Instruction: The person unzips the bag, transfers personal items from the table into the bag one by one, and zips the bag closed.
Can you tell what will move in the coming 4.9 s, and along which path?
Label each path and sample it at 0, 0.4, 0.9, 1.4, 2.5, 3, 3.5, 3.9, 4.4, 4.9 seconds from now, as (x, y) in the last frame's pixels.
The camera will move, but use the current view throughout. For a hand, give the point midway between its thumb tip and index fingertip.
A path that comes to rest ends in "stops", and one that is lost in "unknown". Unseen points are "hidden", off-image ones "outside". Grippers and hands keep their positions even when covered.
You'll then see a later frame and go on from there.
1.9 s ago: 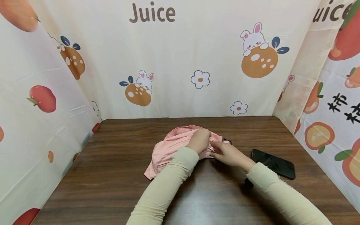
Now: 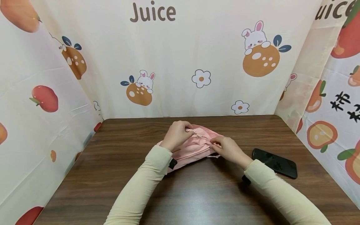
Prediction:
left hand: (193, 131) (192, 132) (189, 133) (184, 136) (166, 147) (158, 151) (152, 157) (146, 160) (141, 166) (136, 172)

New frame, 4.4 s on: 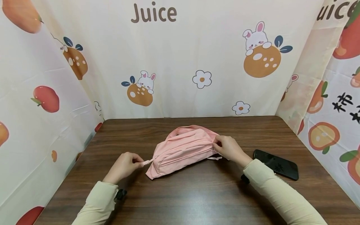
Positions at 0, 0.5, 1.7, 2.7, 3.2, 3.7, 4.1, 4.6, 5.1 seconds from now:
left hand: (142, 166) (137, 172) (141, 173) (161, 145) (172, 145) (176, 147) (175, 144) stops
right hand: (215, 146) (215, 146) (214, 147) (207, 141) (198, 140) (193, 143) (191, 145) stops

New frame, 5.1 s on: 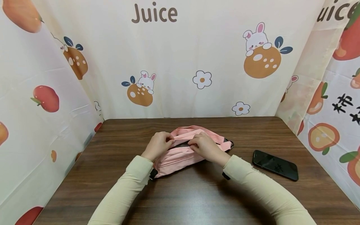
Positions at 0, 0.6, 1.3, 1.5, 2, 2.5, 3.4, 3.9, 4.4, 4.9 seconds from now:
right hand: (189, 147) (192, 145) (192, 147) (194, 149) (197, 156) (198, 160) (200, 150) (222, 138) (252, 134) (266, 141)

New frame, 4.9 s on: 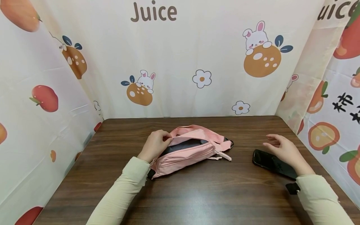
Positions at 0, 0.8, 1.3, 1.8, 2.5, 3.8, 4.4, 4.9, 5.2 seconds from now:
black smartphone: (274, 164) (274, 165) (276, 165) (275, 165) (276, 166) (271, 164) (265, 159) (259, 153) (253, 147)
right hand: (266, 140) (271, 156) (276, 161) (280, 163) (281, 164) (277, 159) (271, 152) (266, 145) (260, 141)

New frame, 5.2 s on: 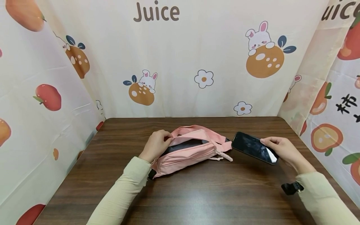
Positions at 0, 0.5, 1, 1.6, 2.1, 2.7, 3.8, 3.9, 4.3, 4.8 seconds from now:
pink waist bag: (187, 153) (188, 153) (188, 153) (187, 153) (188, 154) (187, 157) (187, 157) stops
black smartphone: (255, 148) (244, 142) (234, 136) (212, 135) (202, 138) (197, 142) (197, 141) (196, 142) (194, 145) (187, 146)
right hand: (261, 142) (250, 137) (243, 132) (221, 130) (209, 133) (204, 135) (203, 135) (203, 136) (199, 138) (193, 139)

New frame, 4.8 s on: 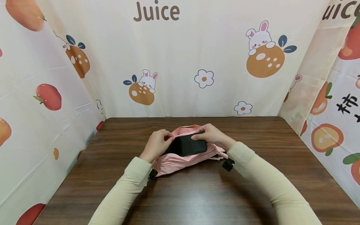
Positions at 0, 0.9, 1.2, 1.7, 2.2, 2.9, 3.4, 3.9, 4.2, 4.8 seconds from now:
right hand: (193, 139) (198, 138) (198, 136) (198, 139) (199, 140) (198, 140) (199, 147) (199, 155) stops

